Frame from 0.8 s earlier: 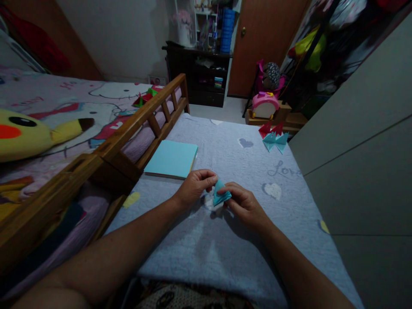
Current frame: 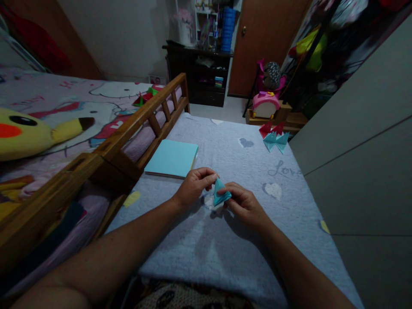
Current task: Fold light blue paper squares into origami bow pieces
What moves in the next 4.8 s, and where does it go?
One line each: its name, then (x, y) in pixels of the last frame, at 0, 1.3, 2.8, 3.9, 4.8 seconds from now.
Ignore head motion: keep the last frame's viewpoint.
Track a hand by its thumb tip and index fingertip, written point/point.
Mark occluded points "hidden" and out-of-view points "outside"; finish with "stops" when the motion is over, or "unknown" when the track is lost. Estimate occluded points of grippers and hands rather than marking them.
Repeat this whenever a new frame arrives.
partly folded light blue origami paper: (220, 194) (221, 196) (223, 192) (223, 190) (227, 189)
left hand: (218, 177)/(217, 182) (224, 185)/(217, 187) (223, 187)/(219, 188) (225, 188)/(218, 190) (227, 193)/(218, 193)
right hand: (226, 200)/(216, 196) (227, 199)/(217, 196) (227, 197)/(221, 196) (227, 197)/(226, 196) (229, 196)/(228, 196)

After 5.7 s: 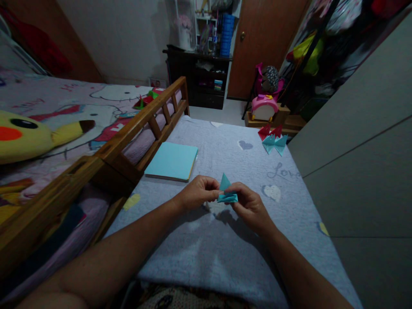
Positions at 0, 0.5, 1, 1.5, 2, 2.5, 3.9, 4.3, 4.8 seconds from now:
left hand: (226, 195)/(220, 197) (224, 194)/(220, 197) (220, 185)/(216, 187) (219, 179)/(217, 181) (227, 197)/(221, 197) (222, 197)/(223, 187) (228, 195)/(227, 188) (224, 195)/(227, 189) (224, 196)/(225, 195)
right hand: (230, 201)/(225, 195) (229, 201)/(224, 200) (226, 206)/(222, 207) (230, 203)/(223, 203) (232, 200)/(227, 199) (231, 196)/(228, 196) (236, 186)/(234, 187) stops

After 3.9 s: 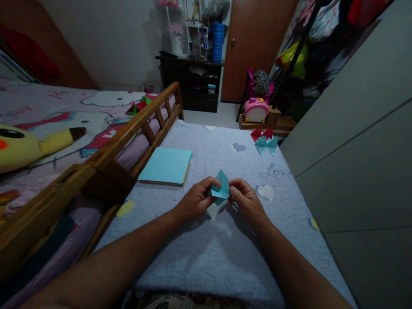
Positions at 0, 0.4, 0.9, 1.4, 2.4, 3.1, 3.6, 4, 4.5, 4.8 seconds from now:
partly folded light blue origami paper: (221, 187) (222, 188) (221, 191) (221, 190) (221, 196) (222, 199) (223, 200) (223, 206) (222, 205) (221, 204)
left hand: (221, 197)/(221, 190) (218, 197)/(221, 191) (218, 198)/(219, 197) (217, 197)/(224, 189) (218, 203)/(226, 184) (220, 206)/(230, 199) (219, 208)/(226, 198) (224, 194)/(219, 189) (226, 199)/(221, 191) (225, 196)/(220, 195)

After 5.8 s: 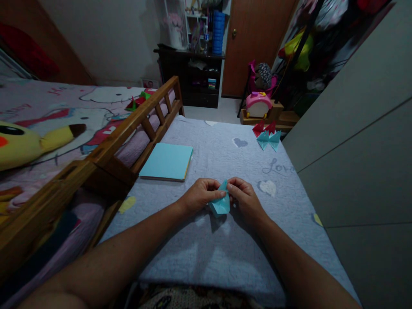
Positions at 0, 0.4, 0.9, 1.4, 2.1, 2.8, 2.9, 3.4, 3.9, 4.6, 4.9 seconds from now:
left hand: (228, 195)/(223, 196) (229, 196)/(223, 197) (229, 197)/(223, 198) (230, 199)/(223, 200) (229, 198)/(223, 198) (229, 195)/(223, 196) (228, 191)/(223, 193) (225, 186)/(221, 192) (225, 188)/(220, 193) stops

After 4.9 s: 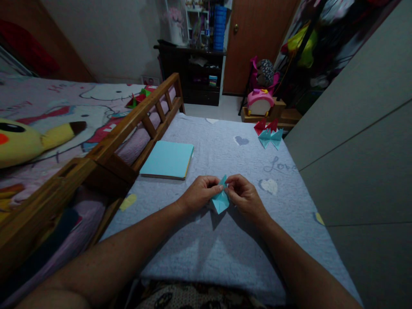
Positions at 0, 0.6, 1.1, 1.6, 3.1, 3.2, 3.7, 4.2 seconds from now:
partly folded light blue origami paper: (221, 198) (220, 201) (220, 202) (220, 204) (219, 187) (218, 188) (219, 188) (215, 186)
right hand: (224, 189)/(225, 186) (223, 191)/(225, 188) (227, 182)/(228, 184) (226, 185)/(230, 191) (221, 192)/(226, 197) (222, 192)/(226, 197) (229, 198)/(225, 197) (227, 199)/(226, 188)

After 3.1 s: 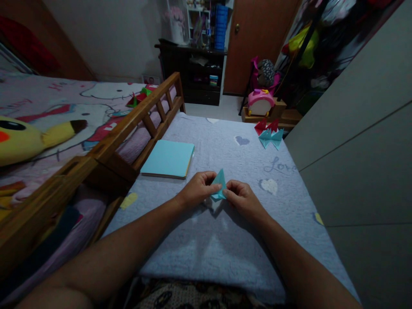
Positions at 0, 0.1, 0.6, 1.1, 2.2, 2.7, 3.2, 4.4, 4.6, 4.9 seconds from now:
left hand: (225, 188)/(222, 189) (225, 192)/(223, 191) (223, 192)/(220, 192) (221, 188)/(219, 188) (223, 185)/(220, 187) (225, 186)/(223, 187) (226, 190)/(224, 189) (225, 185)/(223, 192) (226, 186)/(224, 194) (228, 193)/(228, 198)
right hand: (221, 191)/(226, 197) (222, 191)/(226, 196) (229, 197)/(225, 196) (228, 198)/(226, 188) (224, 189)/(227, 189) (226, 187)/(231, 182) (223, 188)/(226, 194) (230, 185)/(230, 190) (227, 186)/(230, 184) (225, 186)/(229, 191)

